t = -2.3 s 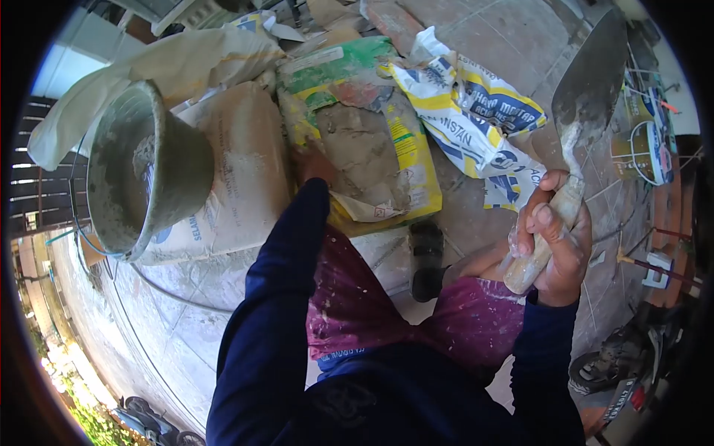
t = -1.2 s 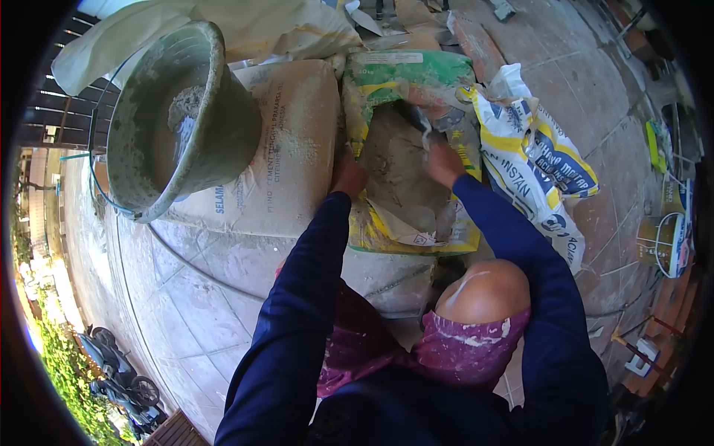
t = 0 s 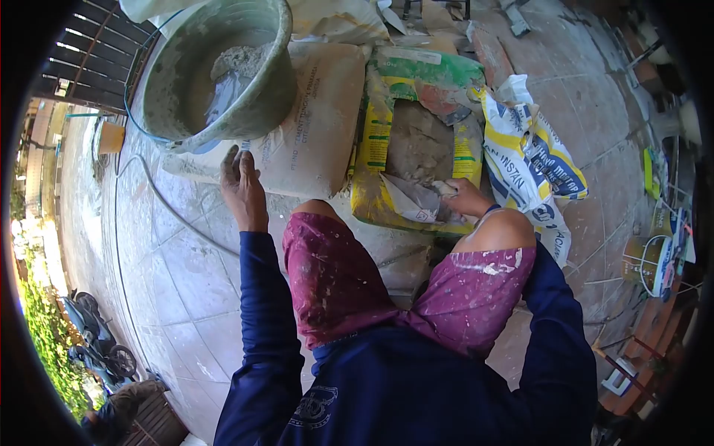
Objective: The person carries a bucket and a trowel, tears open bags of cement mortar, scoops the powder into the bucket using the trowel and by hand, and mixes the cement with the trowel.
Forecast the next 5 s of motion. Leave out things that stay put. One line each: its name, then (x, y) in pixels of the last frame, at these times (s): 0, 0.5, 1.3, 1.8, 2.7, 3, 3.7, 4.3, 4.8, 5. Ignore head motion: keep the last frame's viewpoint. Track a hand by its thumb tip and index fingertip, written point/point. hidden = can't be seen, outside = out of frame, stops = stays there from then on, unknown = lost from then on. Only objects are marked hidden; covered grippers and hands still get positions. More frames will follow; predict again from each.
metal trowel with wooden handle: (437, 187) (443, 57) (175, 82) (450, 109) (414, 208) (444, 164) (434, 164) (442, 137) (408, 127) (407, 136)
left hand: (244, 154)/(237, 148) (136, 138)/(142, 128) (137, 142)/(138, 136) (158, 132)/(163, 127) (168, 144)/(168, 139) (172, 144)/(173, 139) (172, 144)/(171, 139) (170, 135)/(169, 133) (167, 115)/(166, 107) (167, 116)/(163, 107)
right hand: (442, 202)/(445, 188) (501, 100)/(489, 86) (219, 58)/(215, 53) (469, 140)/(471, 119) (433, 235)/(430, 208) (447, 203)/(455, 183) (435, 198)/(442, 184) (428, 154)/(437, 159) (413, 146)/(418, 137) (408, 153)/(409, 139)

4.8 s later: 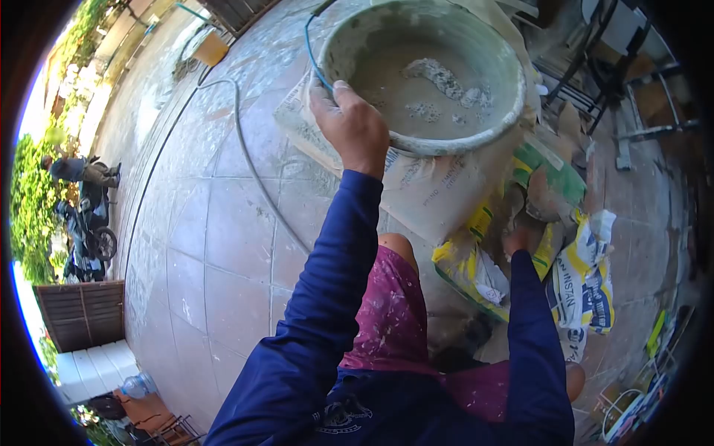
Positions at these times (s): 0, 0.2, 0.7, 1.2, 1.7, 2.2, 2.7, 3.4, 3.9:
metal trowel with wooden handle: (512, 212) (509, 221) (492, 257) (532, 246) (554, 122) (447, 75) (527, 254) (525, 240) (525, 228)
torn brown piece of sack paper: (544, 197) (544, 197) (544, 197) (544, 197) (544, 197) (544, 197) (544, 197) (509, 192) (512, 217)
left hand: (339, 84)/(336, 71) (336, 85)/(330, 68) (332, 85)/(320, 75) (332, 93)/(321, 83) (333, 92)/(319, 83) (331, 93)/(327, 84) (338, 92)/(343, 91) (336, 104)/(334, 93) (344, 92)/(345, 80)
right hand: (508, 231)/(515, 225) (502, 236)/(508, 223) (486, 264)/(492, 250) (528, 276)/(530, 272) (600, 191)/(583, 174) (506, 129)/(496, 97) (520, 267)/(524, 270) (512, 254)/(515, 256) (515, 242)/(523, 239)

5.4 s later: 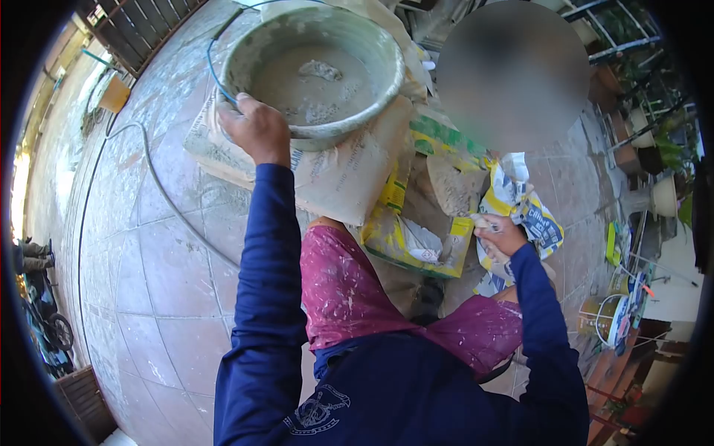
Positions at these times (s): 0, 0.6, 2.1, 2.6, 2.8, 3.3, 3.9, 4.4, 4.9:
metal trowel with wooden handle: (464, 201) (343, 74) hidden (443, 199) (443, 188) (452, 186) (458, 176) (455, 172) (431, 178)
left hand: (241, 96)/(237, 91) (242, 93)/(229, 94) (248, 100)/(252, 93) (256, 115)/(245, 97) (258, 116)/(249, 99) (267, 117)/(252, 98) (270, 111)/(258, 101) (269, 111)/(256, 100) (259, 119)/(252, 107)
right hand: (478, 230)/(475, 217) (371, 88)/(377, 91) (525, 149)/(536, 145) (440, 204)/(436, 208) (434, 192)/(432, 196) (446, 186)/(447, 189) (443, 179)/(451, 178) (445, 180)/(450, 176) (435, 198)/(437, 188)

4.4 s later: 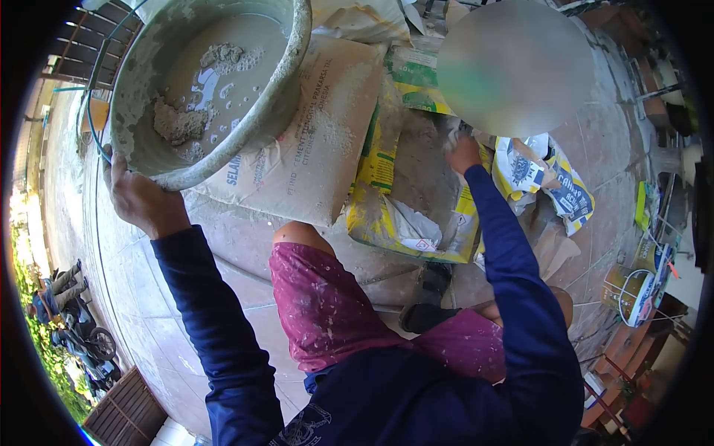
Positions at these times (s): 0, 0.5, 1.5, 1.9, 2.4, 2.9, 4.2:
metal trowel with wooden handle: (457, 133) (426, 143) (448, 194) (260, 10) (184, 88) (461, 115) (442, 224)
left hand: (157, 152)/(137, 147) (153, 163)/(137, 156) (110, 162)/(117, 147) (113, 161)/(116, 143) (113, 162)/(115, 145) (120, 159)/(121, 146) (128, 152)/(127, 142)
right hand: (444, 145)/(452, 138) (433, 170)/(436, 155) (468, 225)/(474, 217) (513, 190)/(525, 177) (197, 76)/(232, 63) (476, 154)/(485, 148) (444, 234)/(444, 224)

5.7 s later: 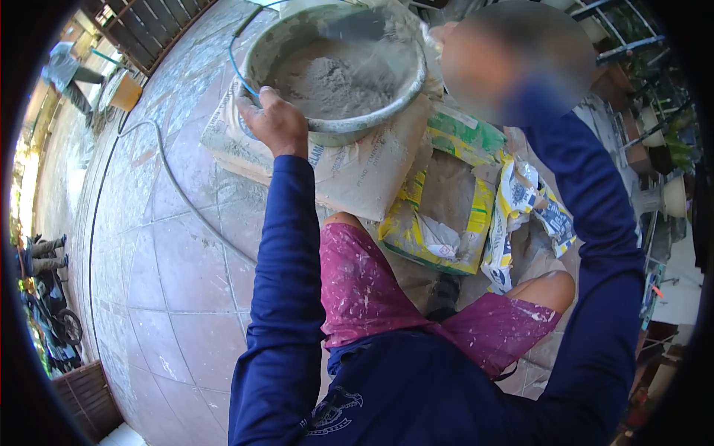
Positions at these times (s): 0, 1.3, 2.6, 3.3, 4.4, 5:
metal trowel with wooden handle: (402, 47) (453, 228) (370, 41) (367, 40) (436, 249) (452, 218)
left hand: (262, 87)/(251, 79) (275, 99)/(258, 86) (257, 91)/(247, 81) stops
right hand: (450, 56)/(443, 37) (458, 232)/(454, 226) (416, 58)/(409, 47) (430, 54)/(417, 35) (436, 250)/(440, 242) (461, 235)/(460, 235)

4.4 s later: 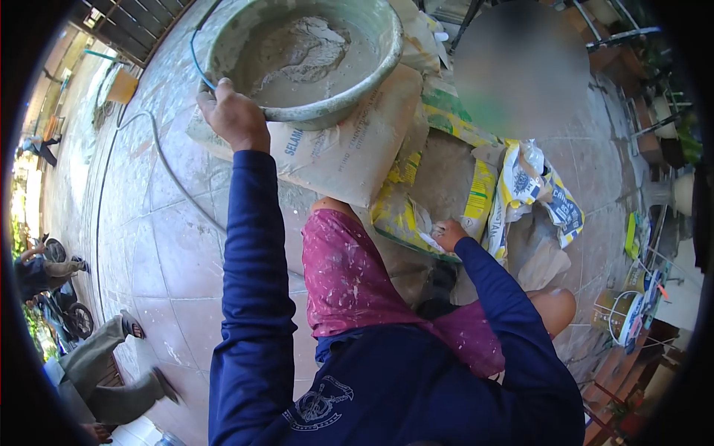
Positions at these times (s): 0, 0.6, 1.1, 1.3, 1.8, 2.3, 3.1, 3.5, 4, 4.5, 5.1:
metal trowel with wooden handle: (433, 234) (449, 202) (502, 110) (368, 22) (292, 55) (400, 15) (453, 239) (448, 211) (508, 150) (349, 26) (337, 45)
right hand: (433, 236)/(437, 227) (458, 222)/(457, 221) (532, 145)/(521, 135) (458, 61)/(450, 62) (358, 69)/(356, 61) (438, 60)/(438, 26) (454, 246)/(453, 233) (465, 231)/(465, 225) (536, 181)/(529, 169) (419, 42)/(404, 20) (410, 45)/(385, 21)

